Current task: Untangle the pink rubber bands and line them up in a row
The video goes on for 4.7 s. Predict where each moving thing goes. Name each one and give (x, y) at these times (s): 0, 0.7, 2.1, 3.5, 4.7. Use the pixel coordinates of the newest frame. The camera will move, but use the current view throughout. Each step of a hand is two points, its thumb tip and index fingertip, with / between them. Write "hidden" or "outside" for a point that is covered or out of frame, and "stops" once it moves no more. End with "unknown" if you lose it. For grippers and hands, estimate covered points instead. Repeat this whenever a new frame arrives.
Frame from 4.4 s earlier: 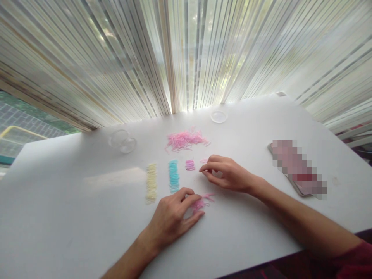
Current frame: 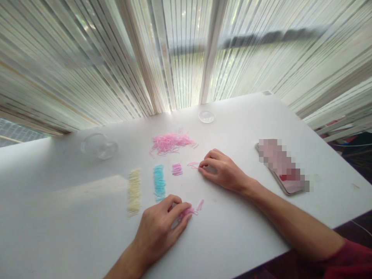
pink rubber band: (198, 167) (207, 161) stops
light pink rubber band: hidden hidden (201, 204) (194, 164) (193, 165)
right hand: (202, 168)/(200, 169) (213, 159)/(208, 158) (208, 202)/(206, 205) (200, 165)/(198, 165) (202, 206)/(199, 207)

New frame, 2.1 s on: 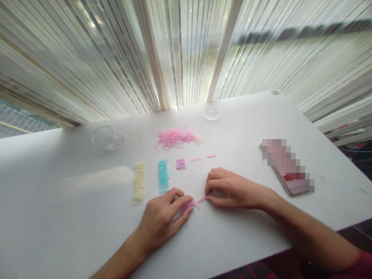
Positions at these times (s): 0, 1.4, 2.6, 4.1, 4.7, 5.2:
light pink rubber band: (203, 199) (197, 160) stops
light pink rubber band: hidden hidden (196, 201) (195, 197) (204, 166) (199, 167)
right hand: (210, 197)/(208, 200) (204, 161)/(201, 161) (204, 200)/(202, 201) (205, 195)/(203, 197) (209, 166)/(206, 167) (207, 170)/(203, 172)

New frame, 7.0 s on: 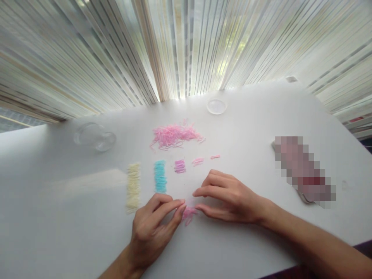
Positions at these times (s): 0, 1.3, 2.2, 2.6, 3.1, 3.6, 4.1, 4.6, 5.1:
pink rubber band: hidden hidden hidden hidden hidden (196, 211) (195, 213) (195, 211) (217, 162)
left hand: (179, 207)/(183, 203) (180, 207)/(186, 203) (184, 213)/(189, 209) (183, 214)/(189, 211) (184, 215)/(188, 208) (184, 215)/(187, 212) (183, 218)/(190, 214) (182, 215)/(189, 210) (183, 213)/(188, 207)
right hand: (199, 205)/(196, 196) (207, 163)/(203, 163) (197, 216)/(197, 213) (194, 214)/(194, 213) (198, 211)/(198, 215) (202, 211)/(201, 213) (202, 212)/(200, 215) (201, 211)/(199, 214) (223, 159)/(220, 162)

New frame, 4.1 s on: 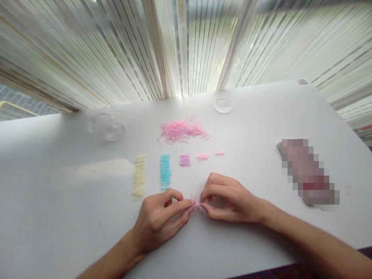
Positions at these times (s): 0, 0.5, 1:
pink rubber band: (199, 204) (199, 202) (222, 158)
right hand: (205, 204)/(204, 206) (205, 202)/(202, 204) (228, 156)/(225, 158)

